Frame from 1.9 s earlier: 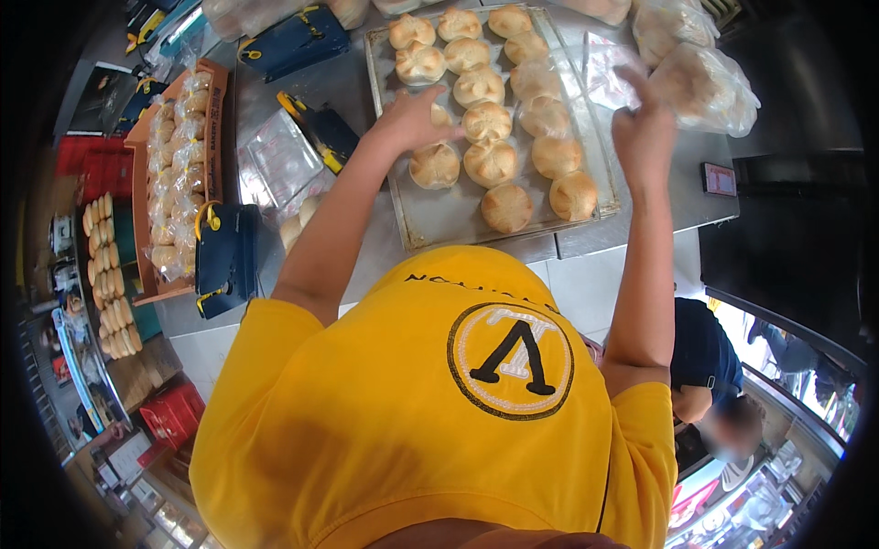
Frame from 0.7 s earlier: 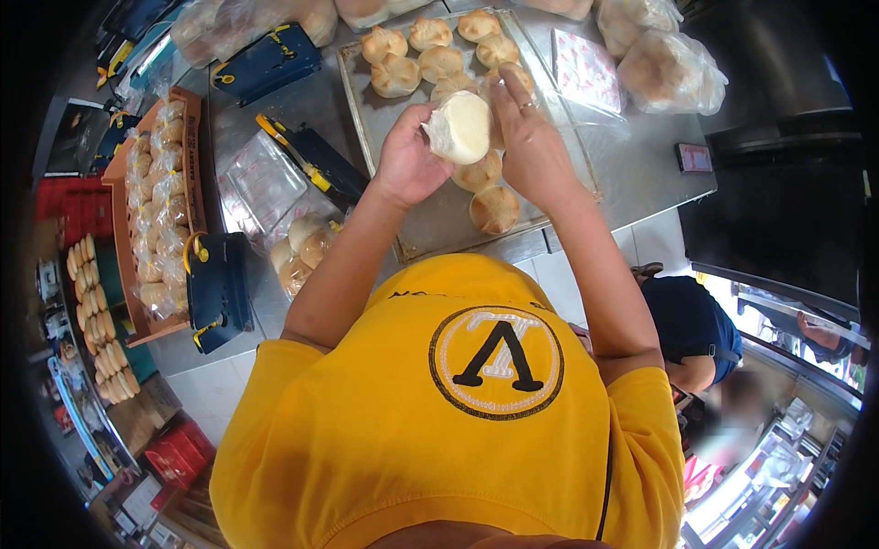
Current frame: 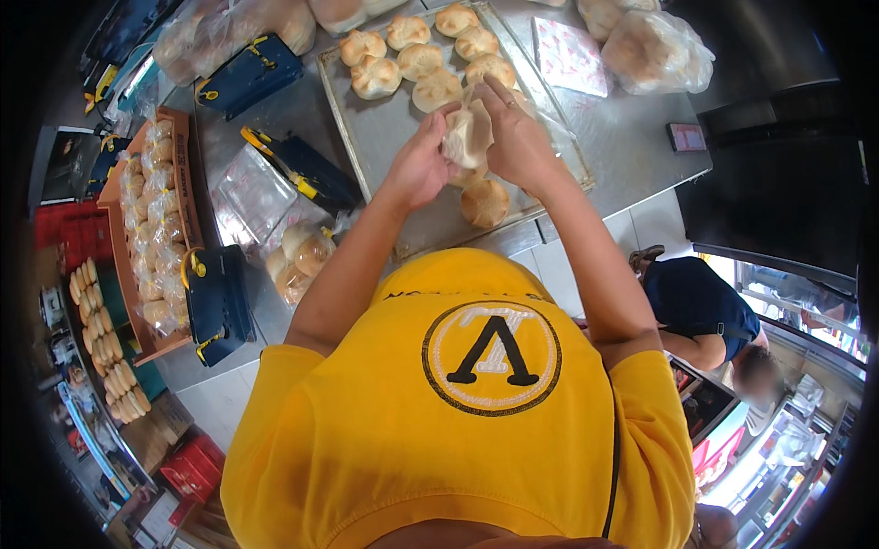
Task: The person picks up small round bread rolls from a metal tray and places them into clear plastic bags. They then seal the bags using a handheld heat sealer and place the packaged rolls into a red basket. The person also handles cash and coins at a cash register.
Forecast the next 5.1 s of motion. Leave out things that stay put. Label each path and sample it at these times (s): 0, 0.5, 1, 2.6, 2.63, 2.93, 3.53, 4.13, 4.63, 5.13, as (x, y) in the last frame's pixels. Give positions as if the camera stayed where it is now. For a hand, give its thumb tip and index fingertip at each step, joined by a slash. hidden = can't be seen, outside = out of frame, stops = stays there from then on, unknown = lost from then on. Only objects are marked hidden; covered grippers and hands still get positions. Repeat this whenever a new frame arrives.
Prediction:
clear plastic bag (packed with four rolls): (511, 126) (498, 111) (507, 103) (503, 113) (503, 113) (499, 115) (490, 101) (515, 107) (538, 107) (560, 172)
joined pair of round bread rolls: (467, 135) (501, 113) (512, 107) (499, 117) (498, 117) (494, 118) (495, 104) (546, 108) (562, 113) hidden
joined pair of round bread rolls: (369, 63) (369, 63) (369, 63) (362, 70) (362, 70) (369, 79) (437, 122) (442, 131) (480, 113) hidden
left hand: (445, 121)/(462, 107) (451, 132)/(463, 116) (487, 132)/(485, 98) (373, 51)/(336, 38) (372, 51)/(338, 40) (373, 60)/(332, 57) (440, 118)/(433, 64) (442, 152)/(436, 97) (490, 118)/(487, 86) (540, 158)/(555, 132)
right hand: (496, 142)/(481, 84) (445, 169)/(428, 118) (506, 127)/(493, 80) (530, 136)/(514, 93) (529, 136)/(513, 93) (524, 134)/(508, 91) (508, 117)/(483, 68) (453, 150)/(461, 88) (470, 116)/(470, 72) (587, 127)/(569, 74)

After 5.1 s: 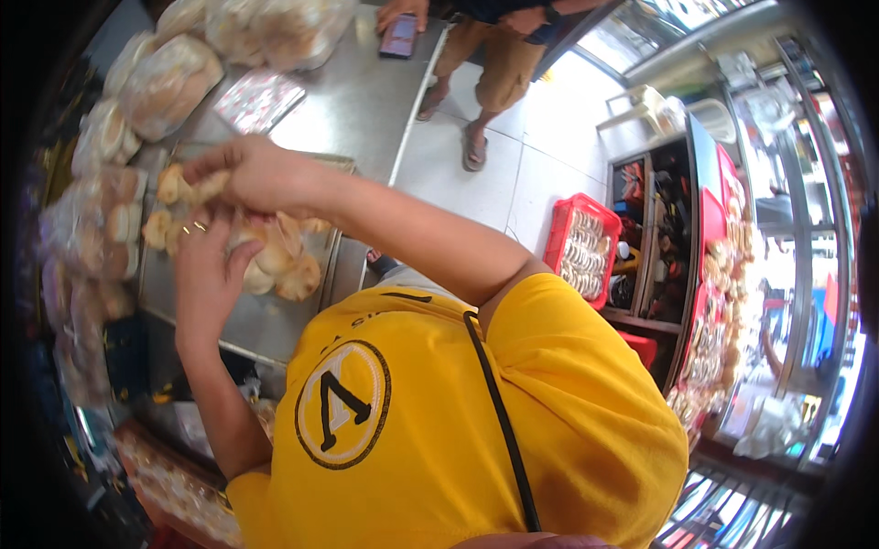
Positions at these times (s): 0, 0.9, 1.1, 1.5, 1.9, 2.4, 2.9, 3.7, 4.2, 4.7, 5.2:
clear plastic bag (packed with four rolls): (261, 233) (175, 332) (230, 341) (237, 345) (215, 353) (224, 347) (227, 337) (222, 357) (252, 370) (253, 349) (254, 338)
left hand: (245, 241)/(237, 212) (138, 354)/(135, 348) (188, 371)/(183, 367) (179, 376)/(174, 375) (186, 364)/(163, 358) (215, 352)/(203, 350) (237, 347)/(223, 359) (231, 366)/(221, 360) (230, 376)/(206, 377) (249, 357)/(235, 352) (244, 351)/(239, 345)
right hand: (223, 201)/(186, 187) (208, 336)/(208, 319) (247, 332)/(244, 321) (228, 332)/(228, 318) (211, 310)/(223, 298) (199, 308)/(203, 289) (192, 292)/(188, 290) (223, 386)/(193, 366) (279, 366)/(250, 348) (251, 353)/(244, 348) (276, 354)/(221, 326)

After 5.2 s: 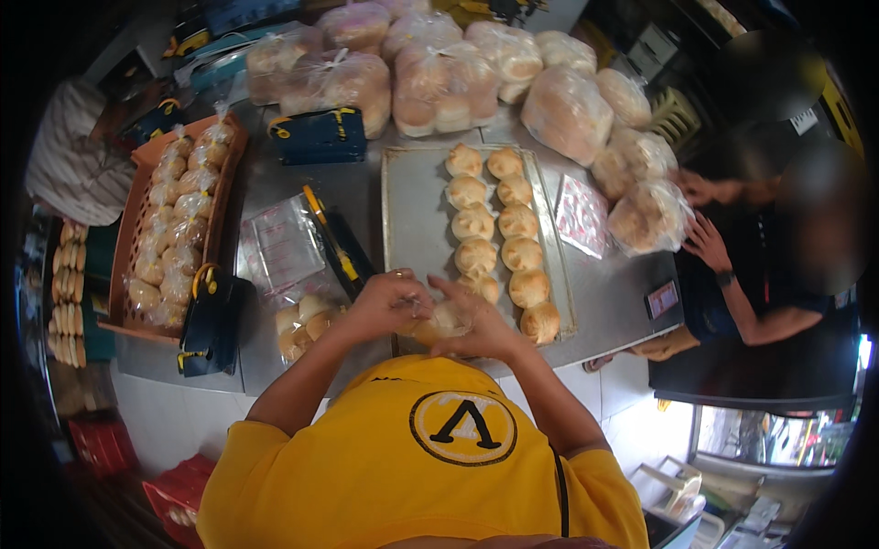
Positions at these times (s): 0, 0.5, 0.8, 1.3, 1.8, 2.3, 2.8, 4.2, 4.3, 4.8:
clear plastic bag (packed with four rolls): (439, 320) (385, 294) (445, 253) (449, 277) (457, 286) (469, 277) (434, 289) (312, 292) (314, 284) (309, 244)
joined pair of round bread rolls: hidden hidden (439, 232) (472, 271) (471, 259) (470, 249) hidden (293, 300) (295, 291) (292, 249)
joined pair of round bread rolls: hidden hidden (451, 276) (423, 286) (449, 289) (470, 291) hidden (330, 283) (331, 278) (324, 239)
left hand: (420, 311)/(425, 305) (472, 289)/(478, 288) (426, 264)/(407, 207) (432, 284)/(420, 247) (427, 345)/(469, 320) (423, 320)/(418, 247) (395, 329)/(405, 277) (290, 298)/(287, 286) (290, 287)/(286, 279) (302, 255)/(272, 220)
right hand: (433, 345)/(434, 280) (420, 297)/(414, 268) (496, 232)/(480, 229) (504, 235)/(477, 229) (500, 247)/(480, 242) (517, 235)/(486, 229) (470, 233)/(444, 240) (380, 266)/(367, 261) (381, 267)/(368, 262) (372, 230)/(362, 223)

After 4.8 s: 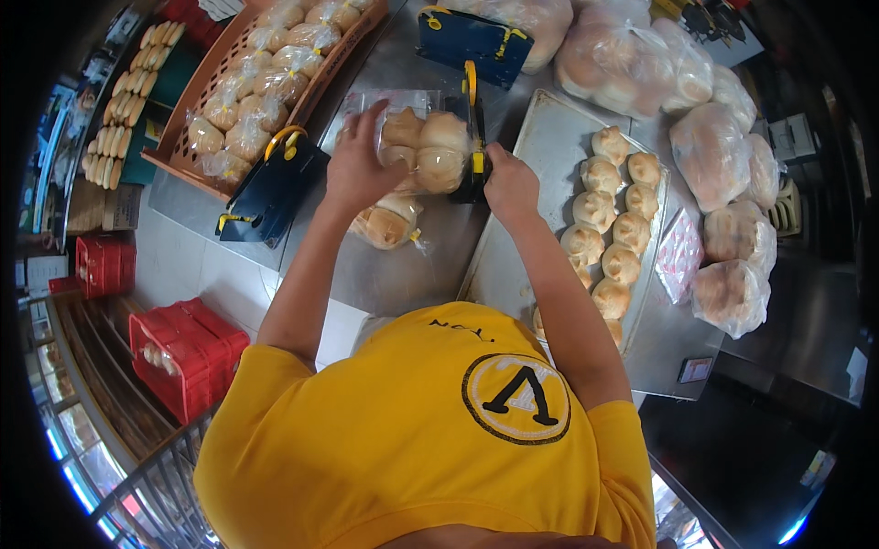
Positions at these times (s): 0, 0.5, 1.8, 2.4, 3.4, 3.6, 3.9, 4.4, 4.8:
clear plastic bag (packed with four rolls): (423, 151) (417, 147) (408, 129) (346, 280) (374, 351) (340, 388) (362, 470) (339, 352) (349, 307)
dark blue bag sealer with yellow lever: (472, 137) (473, 131) (453, 166) (464, 161) stops
left hand: (412, 160)/(392, 109) (444, 182)/(451, 125) (365, 147)/(354, 138) (270, 291)/(290, 293) (358, 343)/(357, 345) (355, 364)/(357, 366) (362, 400)/(364, 402) (347, 340)/(342, 342) (378, 289)/(371, 287)
right hand: (496, 166)/(488, 155) (485, 171)/(481, 160) (451, 155)/(448, 122) (461, 144)/(456, 119) (466, 147)/(462, 127) (469, 146)/(464, 127) (465, 149)/(460, 131) (452, 157)/(451, 131) (483, 201)/(502, 156)

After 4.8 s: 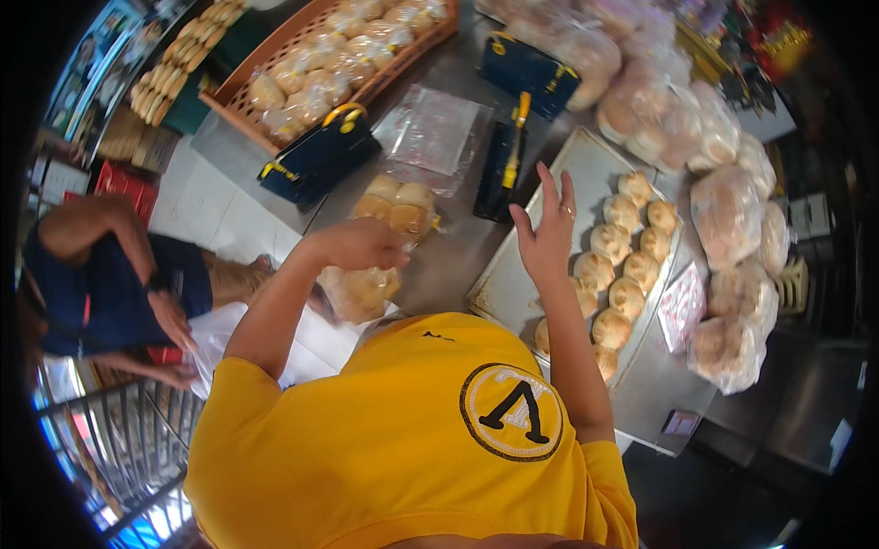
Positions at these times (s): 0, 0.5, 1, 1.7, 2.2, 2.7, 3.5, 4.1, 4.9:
clear plastic bag (packed with four rolls): (360, 288) (626, 221) (689, 188) stops
bag of rolls tied with yellow tape: (396, 209) (396, 209) (396, 209) (417, 204) (390, 189) (384, 212) stops
empty clear plastic bag: hidden hidden hidden hidden hidden (433, 130) (438, 134) (502, 247) hidden
left hand: (403, 262)/(394, 262) (689, 163)/(668, 176) (580, 275)/(584, 270) (411, 203)/(391, 166) (442, 215)/(443, 195) (437, 150)/(432, 136) (413, 102)/(417, 110) (505, 213)/(494, 190) (393, 142)/(376, 127)
right hand: (517, 207)/(542, 169) (609, 336)/(625, 328) (643, 340)/(667, 289) (458, 277)/(453, 265) (485, 269)/(483, 257) (482, 270)/(481, 258) (477, 208)/(484, 189) (530, 181)/(529, 197) (406, 143)/(417, 134)

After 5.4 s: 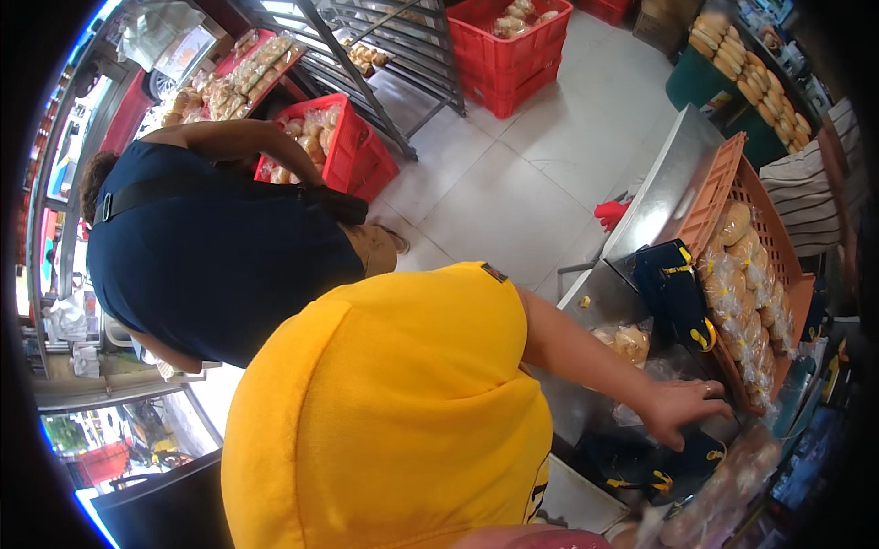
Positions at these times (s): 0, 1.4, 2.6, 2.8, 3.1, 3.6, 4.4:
empty clear plastic bag: hidden (493, 532) (535, 521) (564, 506) (530, 537) outside outside
left hand: (677, 450)/(722, 417) (518, 539)/(523, 537) (543, 525)/(545, 517) (575, 521)/(583, 522) (554, 529)/(564, 528) outside (474, 465)/(466, 496)
right hand: (678, 455)/(677, 464) outside/(504, 548) outside (517, 513)/(522, 515) outside outside (411, 545)/outside

